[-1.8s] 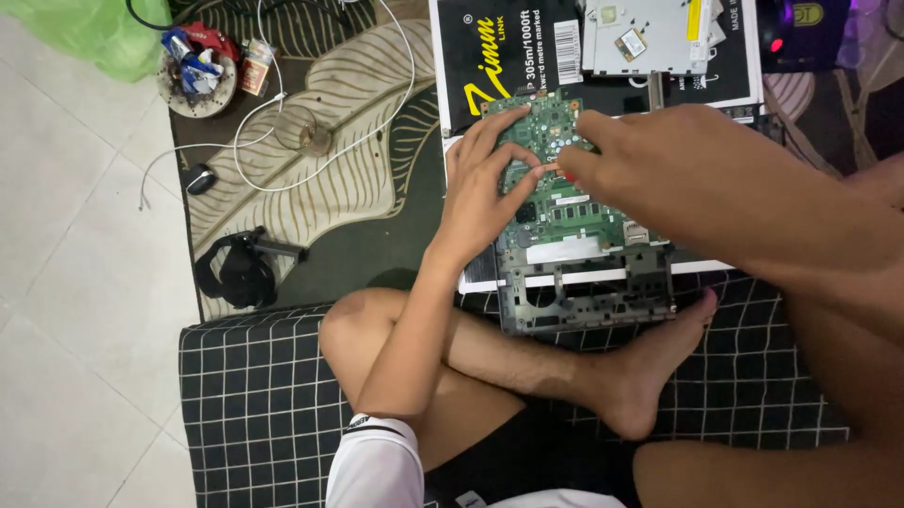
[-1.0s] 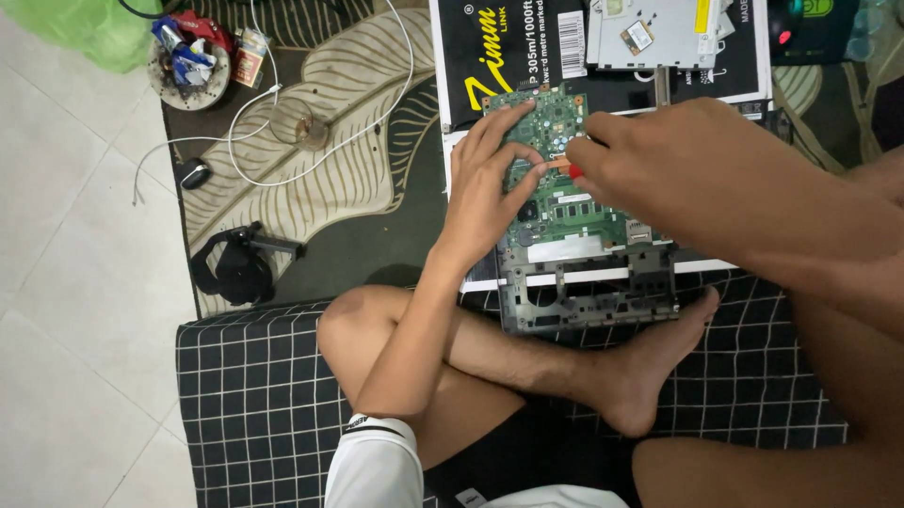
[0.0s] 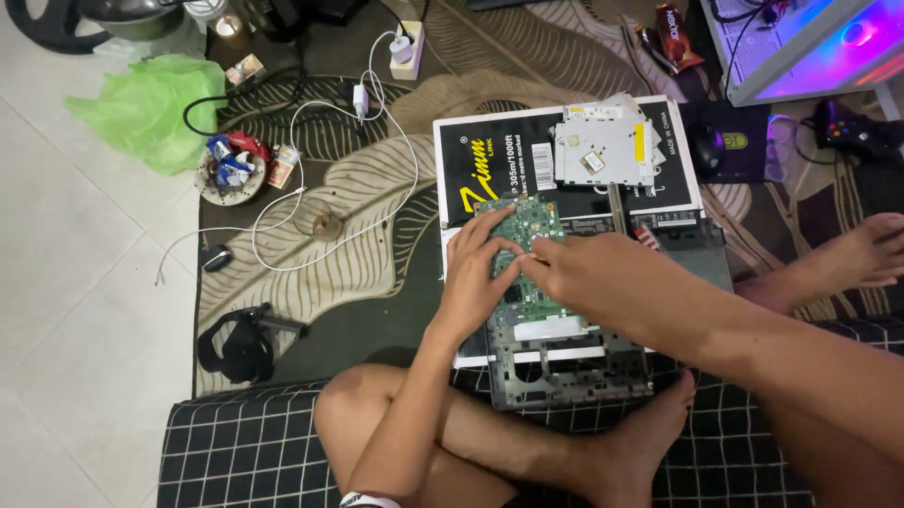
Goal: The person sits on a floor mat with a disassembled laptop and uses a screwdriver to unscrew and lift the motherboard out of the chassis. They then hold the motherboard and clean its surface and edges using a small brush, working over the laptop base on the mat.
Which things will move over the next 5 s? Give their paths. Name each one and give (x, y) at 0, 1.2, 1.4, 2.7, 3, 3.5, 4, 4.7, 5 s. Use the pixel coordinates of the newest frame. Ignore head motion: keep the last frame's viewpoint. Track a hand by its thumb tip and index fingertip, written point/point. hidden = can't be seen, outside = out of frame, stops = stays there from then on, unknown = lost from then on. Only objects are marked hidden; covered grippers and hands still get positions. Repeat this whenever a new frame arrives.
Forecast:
left hand: (525, 259)/(522, 257) (525, 257)/(522, 256) (525, 258)/(522, 256) (444, 233)/(483, 249) (443, 228)/(478, 249) (455, 229)/(485, 252) stops
right hand: (592, 270)/(547, 269) (593, 259)/(544, 252) (588, 258)/(543, 251) (629, 152)/(622, 146) (651, 137)/(643, 123) (644, 135)/(641, 125) (642, 133)/(638, 126) (639, 135)/(638, 128) (639, 137)/(642, 133)

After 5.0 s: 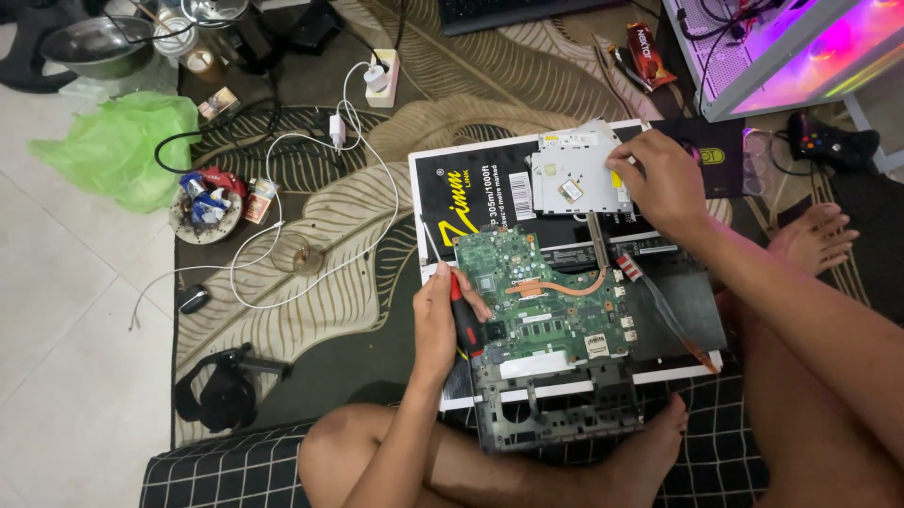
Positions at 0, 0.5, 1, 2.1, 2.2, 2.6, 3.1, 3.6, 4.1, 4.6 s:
red and black screwdriver: (456, 291) (461, 292) (459, 295) (461, 290) (461, 290) (460, 289) (461, 289) (459, 287) (457, 289) (491, 269)
left hand: (437, 265)/(466, 290) (443, 262)/(471, 287) (440, 267)/(470, 291) (445, 261)/(473, 285) (445, 261)/(473, 286) (444, 261)/(472, 283) (444, 259)/(472, 282) (442, 260)/(470, 283) (439, 260)/(468, 281) (456, 266)/(477, 255)
right hand: (612, 165)/(614, 162) (564, 215)/(563, 210) (517, 287)/(519, 281) (556, 295)/(522, 284) (557, 299)/(522, 287) (549, 302)/(520, 284) (564, 303)/(526, 285) (545, 303)/(519, 282) (551, 301)/(524, 290) (539, 303)/(531, 261)

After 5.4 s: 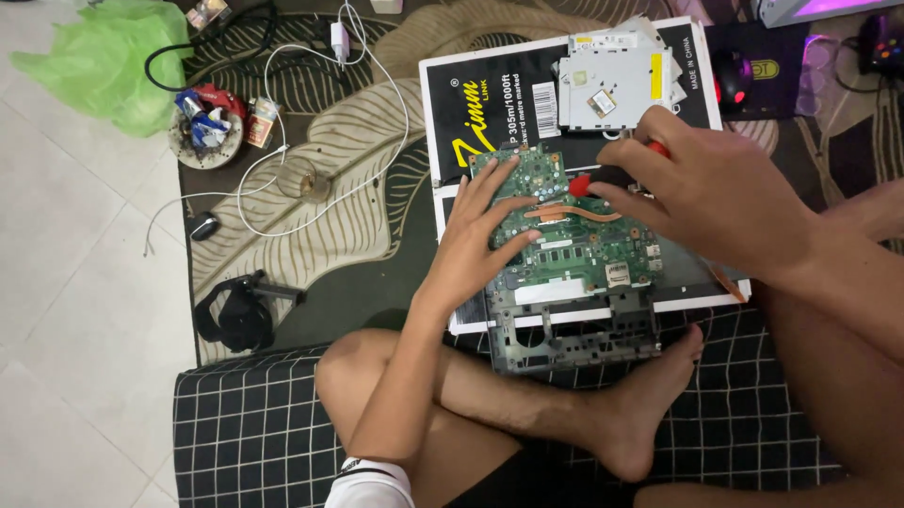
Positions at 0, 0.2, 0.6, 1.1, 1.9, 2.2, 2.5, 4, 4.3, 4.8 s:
red and black screwdriver: (583, 183) (581, 187) (579, 189) (580, 189) (574, 192) (570, 193) (555, 190) (549, 177) (560, 164) (545, 172)
left hand: (538, 238)/(535, 206) (536, 236)/(536, 206) (534, 233)/(537, 206) (533, 231)/(537, 205) (532, 231)/(536, 205) (531, 231)/(536, 204) (530, 230)/(534, 206) (548, 203)/(552, 163) (545, 194)/(555, 165) (568, 205)/(557, 155)
right hand: (603, 190)/(616, 158) (601, 194)/(614, 163) (600, 197)/(610, 162) (607, 195)/(616, 165) (597, 202)/(603, 170) (591, 206)/(603, 174) (610, 193)/(575, 204) (577, 199)/(554, 150) (603, 189)/(541, 166) (564, 186)/(560, 158)

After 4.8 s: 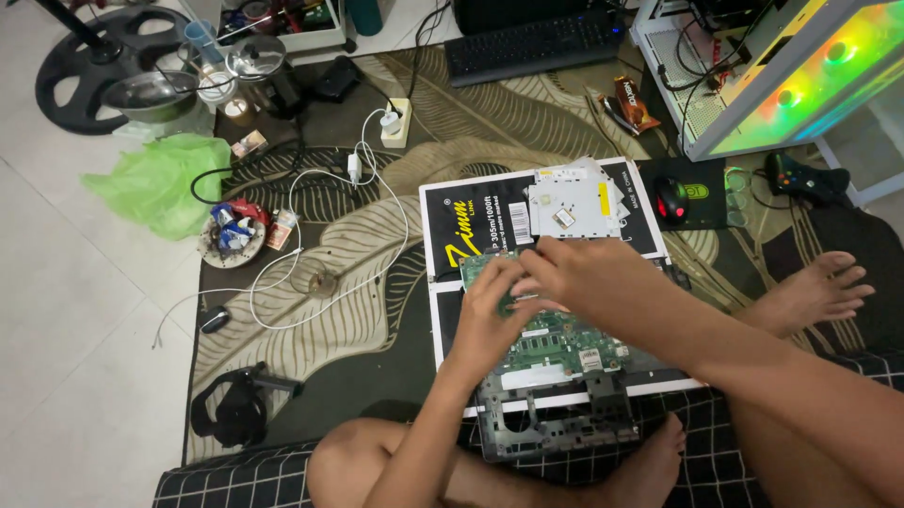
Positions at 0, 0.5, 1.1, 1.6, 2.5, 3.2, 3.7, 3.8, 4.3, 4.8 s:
red and black screwdriver: (528, 277) (528, 283) (535, 288) (544, 280) (528, 290) (527, 289) (525, 292) (525, 290) (573, 256) (655, 154)
left hand: (549, 303)/(538, 263) (527, 296)/(531, 267) (530, 302)/(533, 277) (525, 329)/(519, 296) (517, 321)/(514, 301) (517, 324)/(515, 303) (517, 322)/(514, 305) stops
right hand: (544, 288)/(540, 265) (510, 313)/(536, 253) (576, 284)/(545, 275) (567, 293)/(565, 262) (575, 298)/(540, 278) (548, 304)/(538, 283) (543, 305)/(535, 285) (536, 305)/(538, 283) (592, 270)/(601, 244) (691, 150)/(659, 171)

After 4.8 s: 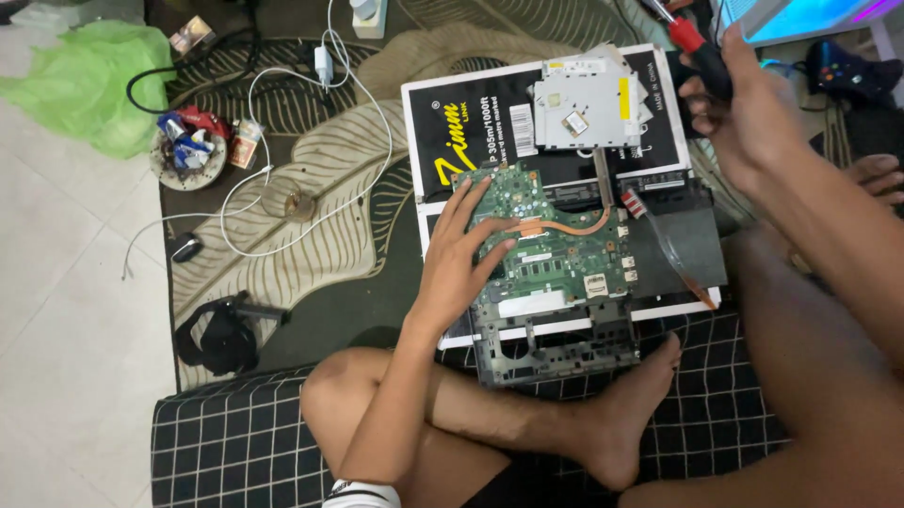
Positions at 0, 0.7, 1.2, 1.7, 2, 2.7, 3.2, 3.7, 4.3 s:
red and black screwdriver: (689, 38) (680, 53) (663, 92) (658, 93) (645, 97) (587, 223) (578, 244) stops
left hand: (512, 245)/(513, 227) (514, 242)/(522, 211) (516, 242)/(524, 212) (518, 241)/(526, 211) (516, 242)/(527, 210) (519, 242)/(528, 212) (519, 238)/(528, 206) stops
right hand: (739, 30)/(691, 62) (653, 85)/(652, 79) (624, 113)/(637, 102) (627, 105)/(631, 93) (630, 106)/(632, 91) (577, 234)/(563, 214) (583, 248)/(564, 227) (577, 248)/(564, 229) (580, 241)/(562, 225)

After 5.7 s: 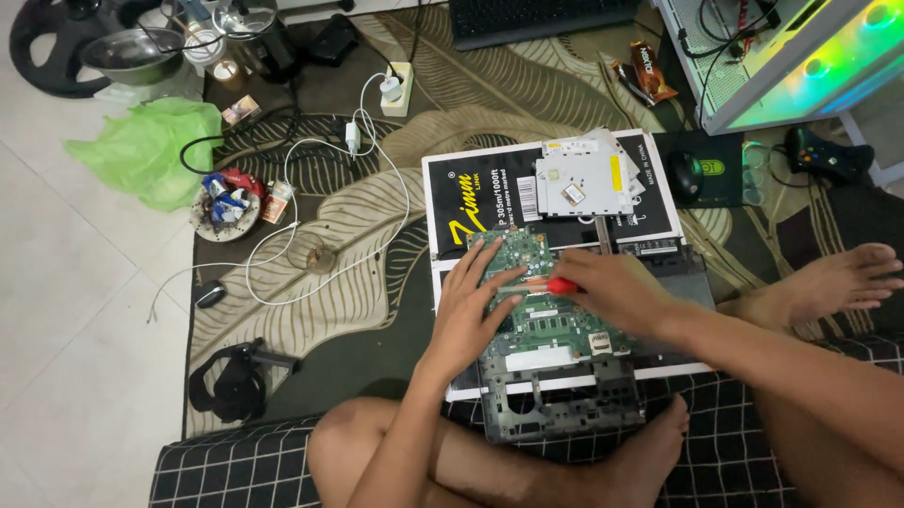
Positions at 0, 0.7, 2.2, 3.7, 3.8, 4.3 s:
red and black screwdriver: (562, 285) (584, 310) (610, 282) (578, 298) (580, 298) (586, 281)
left hand: (519, 296)/(527, 267) (519, 295)/(528, 268) (554, 312)/(555, 292) (555, 313)/(560, 289) (564, 318)/(561, 282) (588, 326)/(578, 267)
right hand: (569, 295)/(555, 280) (590, 314)/(563, 295) (646, 284)/(620, 268) (606, 308)/(608, 285) (569, 314)/(600, 274) (571, 301)/(606, 266)

